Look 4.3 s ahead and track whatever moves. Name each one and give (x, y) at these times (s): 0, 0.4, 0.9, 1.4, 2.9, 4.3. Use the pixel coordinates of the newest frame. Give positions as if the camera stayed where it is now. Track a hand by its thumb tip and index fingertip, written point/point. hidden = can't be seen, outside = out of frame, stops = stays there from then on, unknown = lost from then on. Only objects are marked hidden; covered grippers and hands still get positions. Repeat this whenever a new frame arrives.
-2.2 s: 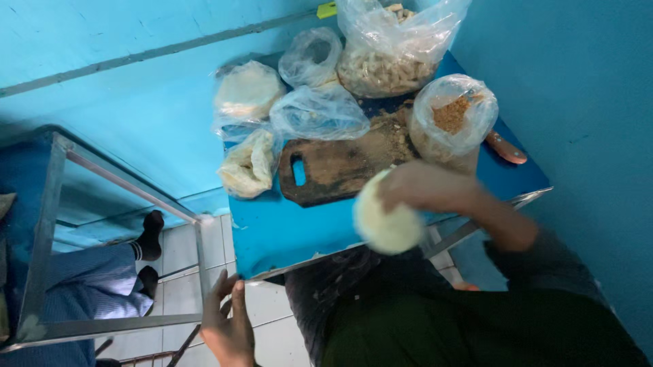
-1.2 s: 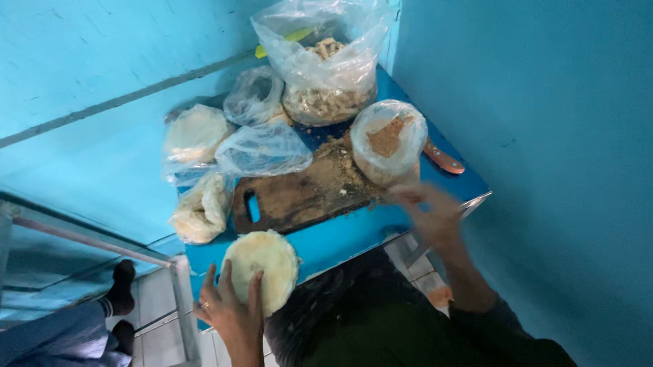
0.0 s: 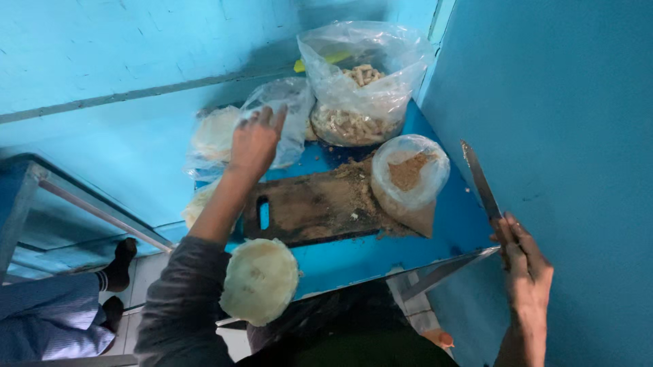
knife with wooden handle: (492, 209) (478, 214) (507, 214) (509, 217) (342, 219) (332, 216)
empty clear plastic bag: (280, 124) (285, 129) (223, 44) (273, 93) (251, 106) (251, 106)
left hand: (269, 134)/(283, 101) (289, 140)/(271, 94) (199, 53)/(194, 29) (250, 81)/(250, 70) (245, 272)/(228, 253) (250, 271)/(235, 248)
right hand: (515, 240)/(511, 215) (499, 245)/(495, 219) (517, 245)/(519, 219) (519, 246)/(521, 221) (355, 254)/(350, 229) (345, 245)/(336, 218)

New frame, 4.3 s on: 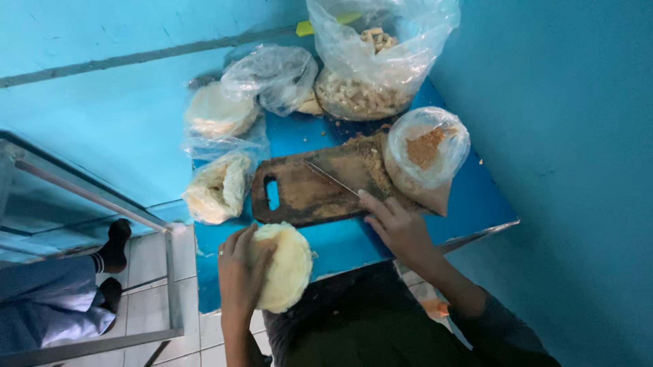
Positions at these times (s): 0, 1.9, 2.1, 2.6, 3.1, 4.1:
stack of round pastry wrappers: (278, 265) (243, 278) (243, 278) (281, 273) (318, 184) (297, 207)
knife with wooden handle: (352, 191) hidden hidden (476, 204) stops
left hand: (271, 249)/(253, 225) (529, 281)/(553, 238) (365, 282)/(373, 247) (271, 258)/(248, 251) (264, 172)/(284, 162) (307, 216)/(289, 207)
right hand: (369, 220)/(361, 192) (478, 187)/(487, 169) (484, 185)/(496, 164) (328, 209)/(321, 165) (333, 162)/(324, 145) (318, 213)/(314, 210)

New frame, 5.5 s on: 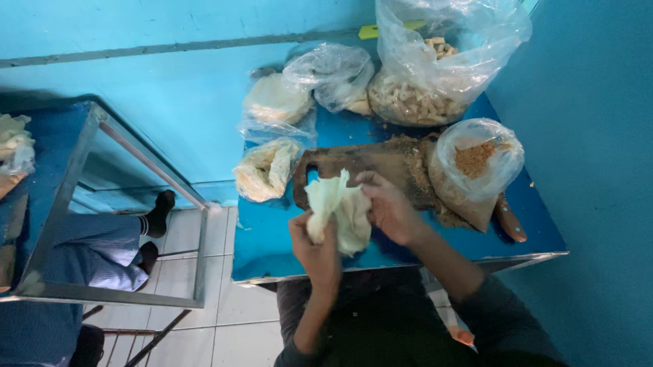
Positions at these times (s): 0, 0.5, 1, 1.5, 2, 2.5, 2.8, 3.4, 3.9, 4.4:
stack of round pastry wrappers: (337, 212) (341, 242) (321, 260) (262, 274) (240, 284) (250, 288) (267, 280) (326, 229) (335, 230) (336, 229)
single thin round pastry wrapper: hidden hidden (357, 239) (376, 132) (403, 206) (345, 177) (354, 181) stops
left hand: (330, 220)/(315, 217) (341, 248)/(307, 221) (298, 256)/(283, 236) (233, 274)/(219, 258) (210, 285)/(195, 270) (219, 287)/(206, 271) (237, 279)/(228, 261) (322, 241)/(308, 221) (319, 246)/(325, 229) (353, 253)/(334, 231)
right hand: (361, 194)/(358, 183) (355, 225)/(351, 221) (365, 220)/(353, 212) (371, 157)/(366, 149) (389, 188)/(390, 188) (362, 192)/(349, 183) (355, 221)/(348, 201) (345, 249)/(342, 228) (357, 237)/(353, 229) (359, 242)/(354, 237)

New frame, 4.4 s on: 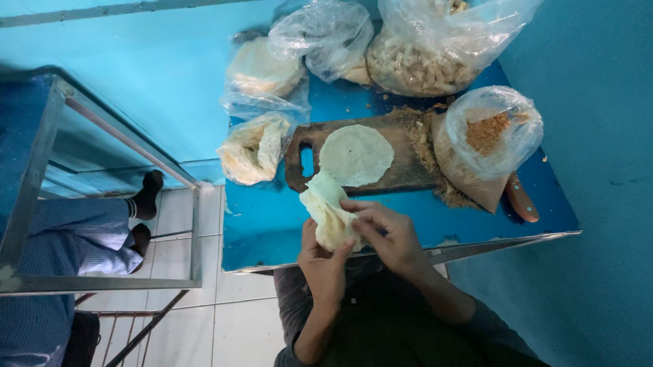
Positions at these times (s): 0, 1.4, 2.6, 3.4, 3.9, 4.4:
stack of round pastry wrappers: (332, 212) (330, 238) (240, 270) (265, 263) (272, 264) (278, 264)
single thin round pastry wrapper: hidden (369, 243) (344, 158) (351, 162) stops
left hand: (350, 236)/(329, 212) (333, 261)/(319, 242) (216, 291)/(212, 271) (241, 280)/(237, 261) (253, 279)/(246, 260) (258, 278)/(254, 258)
right hand: (356, 225)/(351, 219) (373, 218)/(361, 216) (361, 184)/(348, 176) (367, 203)/(364, 181) (332, 188)/(342, 183) (339, 177)/(343, 173)

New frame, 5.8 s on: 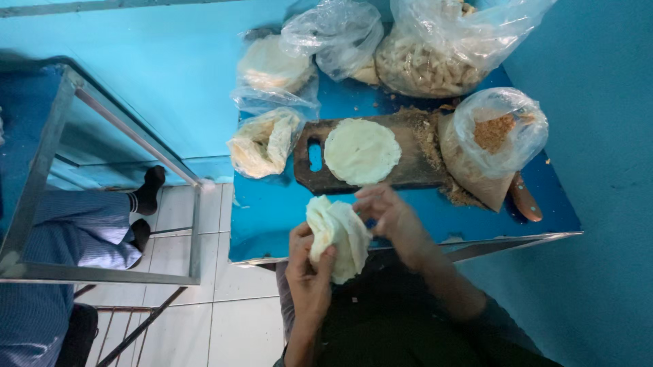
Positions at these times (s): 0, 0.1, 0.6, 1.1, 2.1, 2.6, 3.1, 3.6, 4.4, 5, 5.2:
stack of round pastry wrappers: (337, 236) (340, 234) (327, 252) (232, 261) (277, 244) (323, 217) (327, 224) (322, 229) (324, 233) (334, 234) (306, 241)
single thin round pastry wrapper: hidden hidden (364, 242) (433, 149) (359, 152) (364, 153) stops
left hand: (334, 249)/(327, 235) (340, 252)/(334, 240) (312, 262)/(304, 239) (214, 280)/(206, 253) (261, 258)/(258, 235) (310, 233)/(311, 210) (319, 235)/(306, 218) (316, 241)/(307, 232) (320, 247)/(314, 232) (321, 255)/(313, 243) (314, 258)/(289, 233)
right hand: (366, 225)/(363, 204) (358, 240)/(359, 211) (369, 232)/(349, 215) (455, 136)/(442, 129) (369, 196)/(366, 167) (349, 239)/(342, 232) (365, 222)/(362, 206) (362, 224)/(353, 222) (354, 246)/(351, 236) (355, 227)/(353, 216) (329, 252)/(333, 244)

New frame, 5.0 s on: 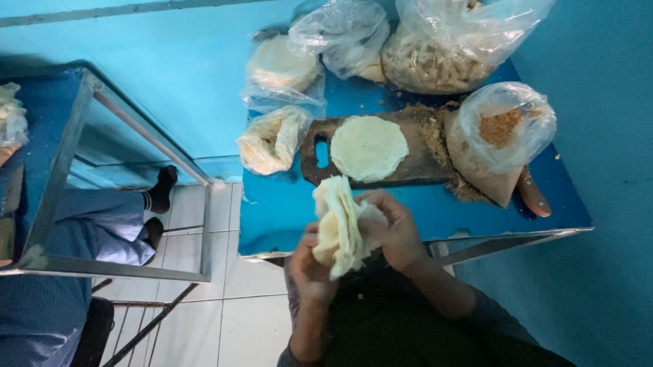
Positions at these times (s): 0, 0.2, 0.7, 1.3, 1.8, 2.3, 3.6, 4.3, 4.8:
stack of round pastry wrappers: (339, 226) (311, 233) (318, 234) (232, 239) (248, 235) (272, 224) (355, 226) (310, 243) (251, 241)
single thin round pastry wrapper: hidden hidden (352, 221) (438, 147) (362, 143) (365, 144) stops
single thin round pastry wrapper: hidden hidden hidden hidden hidden hidden hidden (364, 225) (406, 102)
left hand: (327, 247)/(318, 235) (319, 250)/(295, 225) (309, 236)/(298, 220) (207, 246)/(201, 233) (225, 239)/(220, 223) (252, 229)/(247, 211) (342, 238)/(340, 220) (286, 245)/(280, 226) (229, 251)/(219, 232)
right hand: (359, 219)/(357, 209) (333, 244)/(337, 235) (364, 207)/(349, 201) (455, 127)/(447, 118) (374, 164)/(363, 154) (374, 183)/(362, 166) (371, 210)/(370, 198) (387, 208)/(368, 192) (396, 110)/(398, 85)

